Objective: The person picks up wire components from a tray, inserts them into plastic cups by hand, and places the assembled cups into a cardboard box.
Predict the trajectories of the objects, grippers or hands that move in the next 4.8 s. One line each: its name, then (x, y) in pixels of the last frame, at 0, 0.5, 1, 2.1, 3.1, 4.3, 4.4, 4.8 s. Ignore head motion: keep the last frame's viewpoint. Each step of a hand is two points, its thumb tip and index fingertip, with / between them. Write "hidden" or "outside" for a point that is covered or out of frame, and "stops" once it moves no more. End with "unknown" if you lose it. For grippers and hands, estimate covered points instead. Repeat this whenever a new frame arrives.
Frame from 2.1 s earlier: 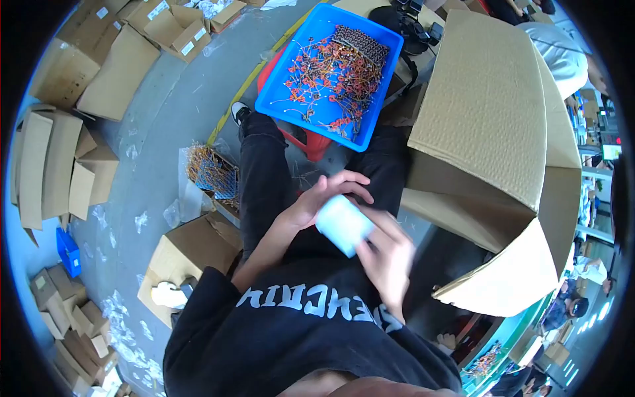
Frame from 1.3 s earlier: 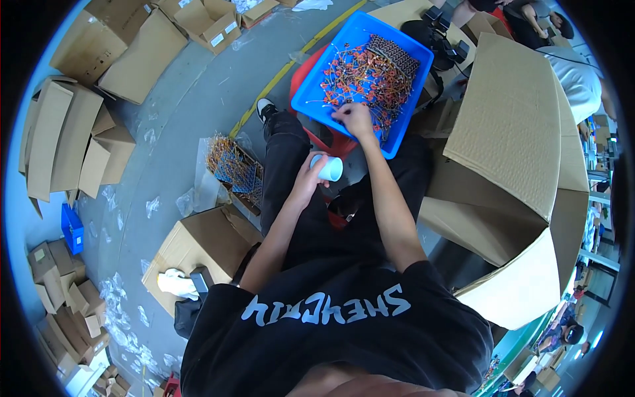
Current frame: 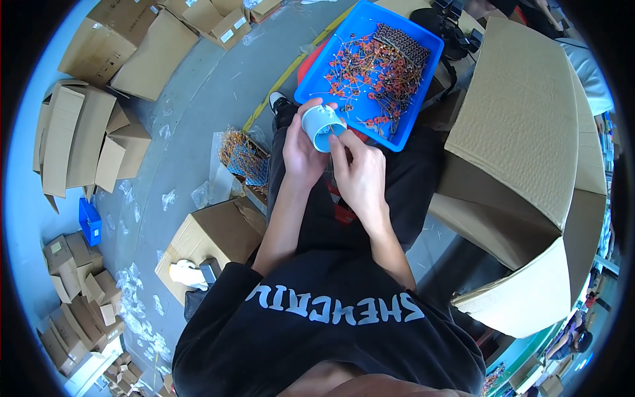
light blue plastic cup: (323, 128) (331, 133) (321, 131) (316, 130) (324, 137) (323, 135) (325, 136) (314, 139)
small round component with orange wires: (332, 136) (353, 148) (351, 146) (331, 137) (329, 140) (326, 136) (329, 138) (321, 141)
left hand: (298, 120)/(318, 95) (313, 117)/(342, 109) (312, 123)/(326, 117) (308, 122)/(324, 110) (308, 123)/(330, 109) (312, 121)/(330, 106) (313, 121)/(332, 106) (298, 120)/(315, 107)
right hand: (335, 138)/(340, 149) (341, 141)/(350, 136) (338, 148)/(350, 134) (337, 145)/(344, 132) (327, 150)/(344, 142) (336, 155)/(347, 138) (332, 153)/(341, 136) (318, 152)/(330, 142)

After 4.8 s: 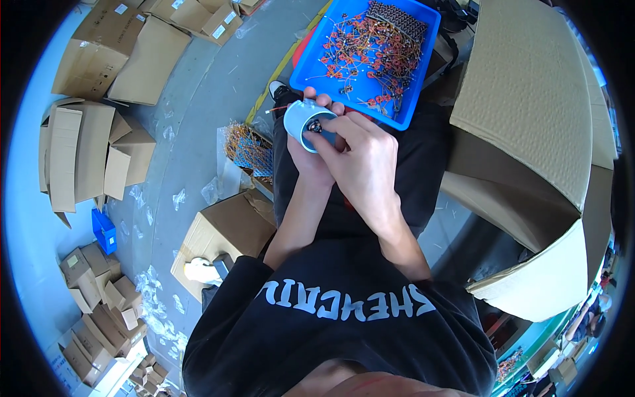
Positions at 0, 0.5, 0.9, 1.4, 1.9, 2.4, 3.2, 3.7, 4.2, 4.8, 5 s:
light blue plastic cup: (310, 125) (306, 128) (310, 124) (335, 118) (337, 111) (354, 114) (357, 196) (551, 340) (570, 281) hidden hidden
small round component with orange wires: (315, 126) (309, 129) (310, 123) (336, 117) (338, 114) hidden hidden (552, 340) hidden hidden hidden
left hand: (290, 107)/(306, 92) (292, 117)/(299, 97) (295, 114)/(306, 91) (300, 108)/(330, 104) (341, 110)/(330, 93) (347, 111)/(343, 96) (340, 191)/(351, 172) (468, 256)/(483, 225) (281, 127)/(287, 125) (309, 141)/(310, 141) (316, 143)/(317, 144)
right hand: (313, 138)/(325, 126) (309, 139)/(320, 127) (317, 146)/(334, 103) (330, 141)/(340, 99) (336, 130)/(344, 98) (348, 131)/(363, 103) (347, 205)/(354, 171) (552, 327)/(551, 344) (561, 288)/(560, 303) (584, 186)/(586, 179) (534, 177)/(537, 172)

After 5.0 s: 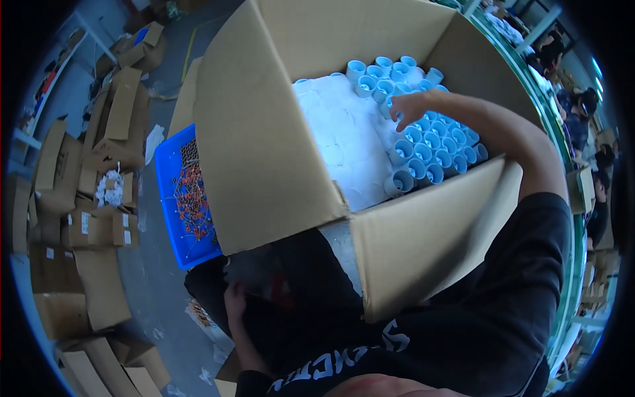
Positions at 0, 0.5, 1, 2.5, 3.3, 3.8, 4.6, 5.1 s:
light blue plastic cup: hidden hidden (346, 304) (200, 309) (208, 307) (212, 303) stops
small round component with orange wires: hidden hidden hidden (221, 309) (214, 310) (217, 306) (206, 307) (208, 312)
left hand: (240, 284)/(242, 283) (241, 277)/(245, 275) (233, 326)/(230, 290) (188, 318)/(179, 292) (184, 309)/(192, 281) (186, 301)/(191, 277) (192, 299)/(194, 280) (190, 297)/(198, 282)
right hand: (398, 129)/(398, 121) (398, 93)/(405, 99) (391, 378)/(359, 337) (217, 311)/(214, 309) (217, 314)/(210, 306) (215, 308)/(212, 300) (216, 308)/(210, 300) (218, 315)/(211, 307)

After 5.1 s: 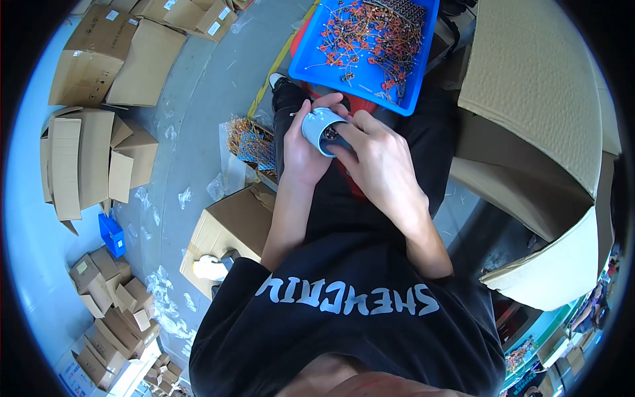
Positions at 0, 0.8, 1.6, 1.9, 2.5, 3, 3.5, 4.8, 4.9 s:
light blue plastic cup: (325, 131) (331, 130) (333, 132) (331, 127) (323, 127) (321, 127) (321, 126) (313, 121) (313, 116)
small round component with orange wires: (330, 133) (334, 131) (338, 133) (341, 130) (366, 146) (366, 147) (360, 153) (321, 125) (322, 123)
left hand: (303, 103)/(336, 95) (311, 100)/(342, 96) (312, 99)/(345, 104) (300, 95)/(342, 96) (293, 96)/(323, 98) (294, 98)/(319, 97) (292, 99)/(318, 96) (289, 98)/(324, 82) (285, 96)/(321, 77)
right hand: (338, 146)/(341, 131) (344, 143)/(344, 128) (348, 146)/(346, 132) (347, 145)/(355, 128) (366, 158)/(375, 146) (369, 158)/(379, 146) (365, 163)/(374, 151) (326, 136)/(332, 125) (326, 135)/(333, 124)

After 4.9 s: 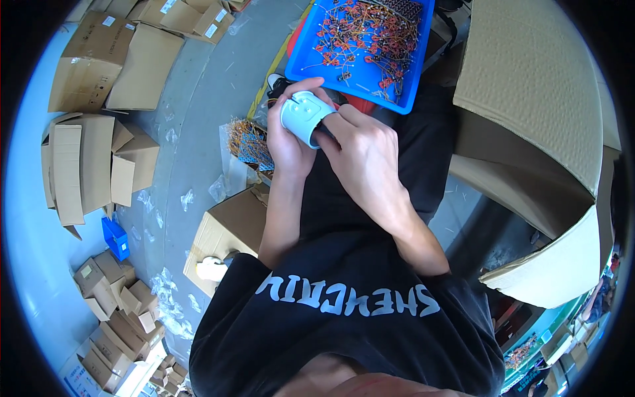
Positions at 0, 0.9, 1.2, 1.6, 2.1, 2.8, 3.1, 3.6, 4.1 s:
light blue plastic cup: (308, 119) (324, 109) (328, 114) (348, 116) (346, 122) (366, 113) (362, 117) (366, 155) (396, 239)
small round component with orange wires: (317, 126) (324, 110) (329, 114) (337, 121) (345, 127) hidden hidden hidden hidden
left hand: (279, 100)/(315, 79) (299, 94)/(329, 75) (296, 89)/(325, 70) (342, 123)/(333, 106) (354, 135)/(334, 106) (370, 115)/(355, 95) (366, 120)/(353, 97) (360, 136)/(366, 129) (398, 267)/(402, 228)
right hand: (321, 138)/(328, 126) (337, 127)/(346, 103) (322, 120)/(330, 88) (342, 124)/(355, 99) (350, 121)/(353, 107) (378, 109)/(377, 97) (370, 117)/(376, 99) (370, 166)/(381, 136) (381, 273)/(423, 213)

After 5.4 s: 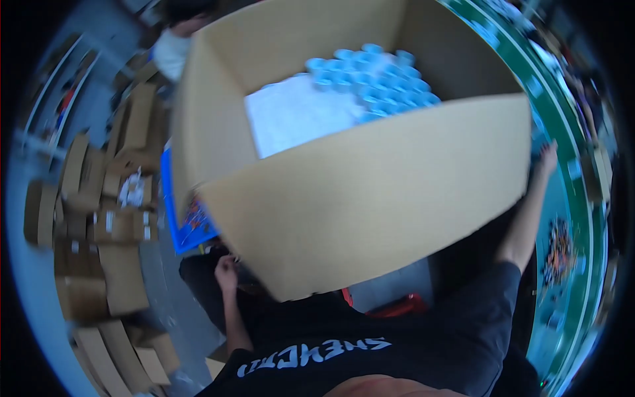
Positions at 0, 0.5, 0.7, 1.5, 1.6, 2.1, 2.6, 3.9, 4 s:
light blue plastic cup: hidden hidden hidden hidden hidden hidden (238, 267) (201, 269) (201, 269)
left hand: (230, 259)/(232, 258) (235, 252)/(237, 250) (232, 260)/(235, 258) (232, 257)/(235, 256) (234, 256)/(236, 253) (235, 250)/(237, 247) (220, 259)/(233, 252) (192, 276)/(195, 264) (192, 276)/(194, 263)
right hand: (559, 139)/(553, 137) (349, 37)/(336, 37) (338, 88)/(338, 88) (415, 91)/(411, 89) (415, 69)/(411, 67) outside (247, 284)/(249, 282) (211, 220)/(211, 218) (211, 222)/(209, 227)

